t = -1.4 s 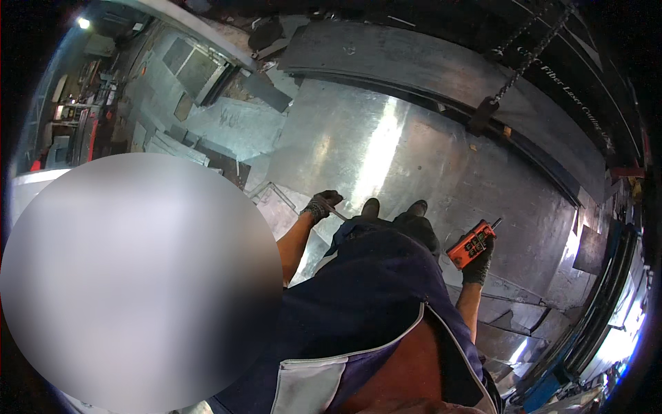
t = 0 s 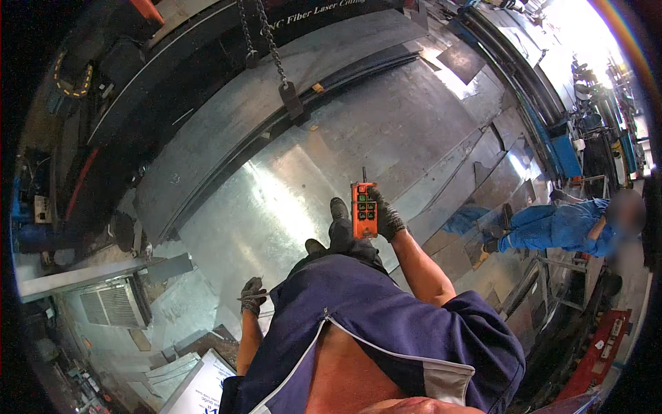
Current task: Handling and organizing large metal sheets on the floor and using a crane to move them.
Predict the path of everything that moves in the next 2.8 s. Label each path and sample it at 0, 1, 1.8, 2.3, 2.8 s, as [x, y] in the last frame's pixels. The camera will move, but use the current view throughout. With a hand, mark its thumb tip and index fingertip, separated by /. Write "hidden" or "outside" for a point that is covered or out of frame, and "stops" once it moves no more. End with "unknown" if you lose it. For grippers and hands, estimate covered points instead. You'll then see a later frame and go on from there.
orange crane remote control: [364, 210] [363, 206] [400, 213] [334, 210] [287, 245]
left hand: [258, 283]/[255, 278] [262, 276]/[259, 271] [286, 283]/[282, 275] [243, 314]/[239, 313] [176, 284]/[169, 283]
right hand: [374, 190]/[362, 193] [372, 185]/[360, 191] [404, 195]/[391, 200] [334, 190]/[326, 198] [290, 221]/[283, 230]

